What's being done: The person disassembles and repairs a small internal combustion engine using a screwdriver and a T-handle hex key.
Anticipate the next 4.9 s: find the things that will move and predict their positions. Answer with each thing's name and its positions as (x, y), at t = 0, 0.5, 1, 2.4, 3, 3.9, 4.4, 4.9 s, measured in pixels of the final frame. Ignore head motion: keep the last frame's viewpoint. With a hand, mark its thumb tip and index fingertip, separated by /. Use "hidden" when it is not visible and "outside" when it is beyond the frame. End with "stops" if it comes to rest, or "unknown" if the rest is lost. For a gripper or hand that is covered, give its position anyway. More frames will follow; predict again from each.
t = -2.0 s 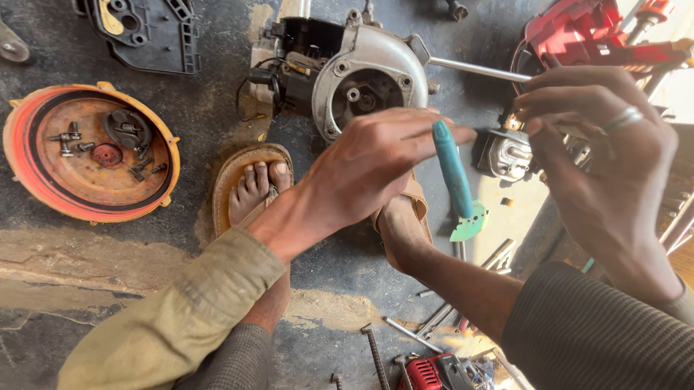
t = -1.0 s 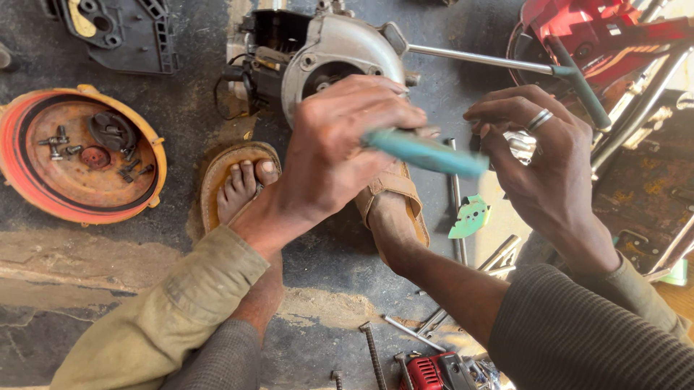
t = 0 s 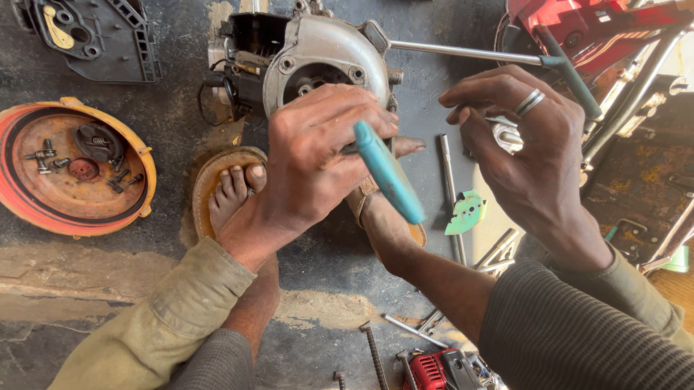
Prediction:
teal T-handle hex key: (388, 171) (409, 174) (382, 167) (369, 161) (382, 143) (390, 160) (361, 146) (381, 162)
left hand: (413, 148)/(395, 134) (391, 158)/(412, 126) (402, 148)/(405, 122) (399, 137)/(414, 116) (412, 133)/(400, 115) (408, 143)/(423, 121) (417, 132)/(395, 119) (379, 150)/(399, 138)
right hand: (461, 107)/(451, 99) (452, 112)/(443, 103) (473, 101)/(461, 93) (495, 98)/(483, 93) (458, 132)/(455, 99) (492, 106)/(486, 68) (454, 155)/(458, 107) (461, 144)/(404, 123)

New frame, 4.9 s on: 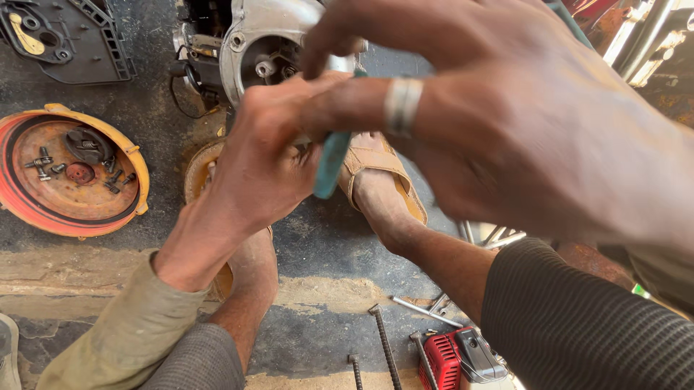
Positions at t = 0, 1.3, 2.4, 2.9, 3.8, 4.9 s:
teal T-handle hex key: (335, 146) (321, 117) (296, 118) (308, 105) (312, 129) (314, 133)
left hand: (333, 134)/(350, 118) (349, 126)/(358, 19) (318, 143)/(296, 75) (304, 134)/(312, 40) (318, 160)/(303, 89) (323, 174)/(315, 104)
right hand: (390, 116)/(308, 103) (394, 79)/(394, 49) (395, 101)/(390, 77) (400, 109)/(396, 86) (400, 115)/(396, 89) (396, 113)/(392, 87)

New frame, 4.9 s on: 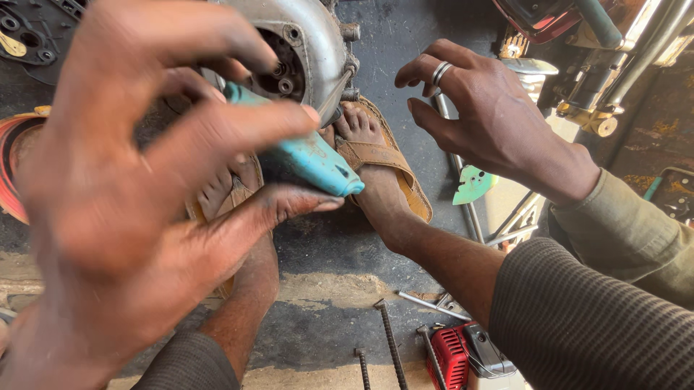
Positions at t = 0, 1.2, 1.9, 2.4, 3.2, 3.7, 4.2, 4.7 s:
teal T-handle hex key: (304, 152) (287, 134) (333, 166) (361, 63) (294, 127) (328, 139) (286, 176) (277, 220)
left hand: (316, 195)/(302, 121) (330, 162)/(304, 57) (305, 201)/(319, 101) (275, 202)/(312, 112) (268, 211)/(318, 140) (351, 182)/(343, 101) (306, 218)/(287, 110) (286, 196)/(260, 100)
right hand: (409, 109)/(405, 79) (408, 116)/(401, 93) (397, 99)/(389, 63) (398, 94)/(389, 60) (376, 97)/(379, 59) (376, 86)/(376, 60) (386, 88)/(385, 55) (396, 82)/(390, 62)

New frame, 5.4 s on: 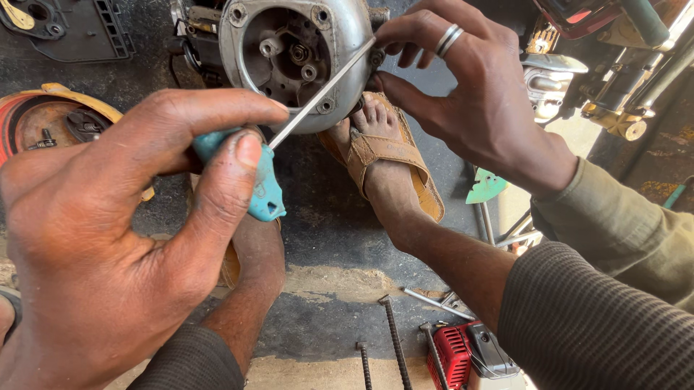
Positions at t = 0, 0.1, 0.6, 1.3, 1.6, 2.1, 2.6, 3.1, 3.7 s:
teal T-handle hex key: (258, 168) (249, 171) (164, 206) (127, 252) (131, 249) (130, 249) (137, 246) (138, 245) (143, 249)
left hand: (250, 135)/(261, 106) (236, 139)/(245, 105) (139, 176)/(140, 141) (109, 223)/(113, 201) (117, 223)/(125, 203) (106, 219)/(114, 198) (115, 218)/(123, 198) (119, 217)/(127, 199) (125, 224)/(132, 203)
right hand: (385, 79)/(389, 42) (384, 77)/(389, 45) (391, 69)/(389, 39) (394, 70)/(399, 42) (400, 66)/(398, 39) (388, 69)/(387, 44) (386, 68)/(383, 46) (396, 72)/(388, 45) (389, 68)/(382, 48)

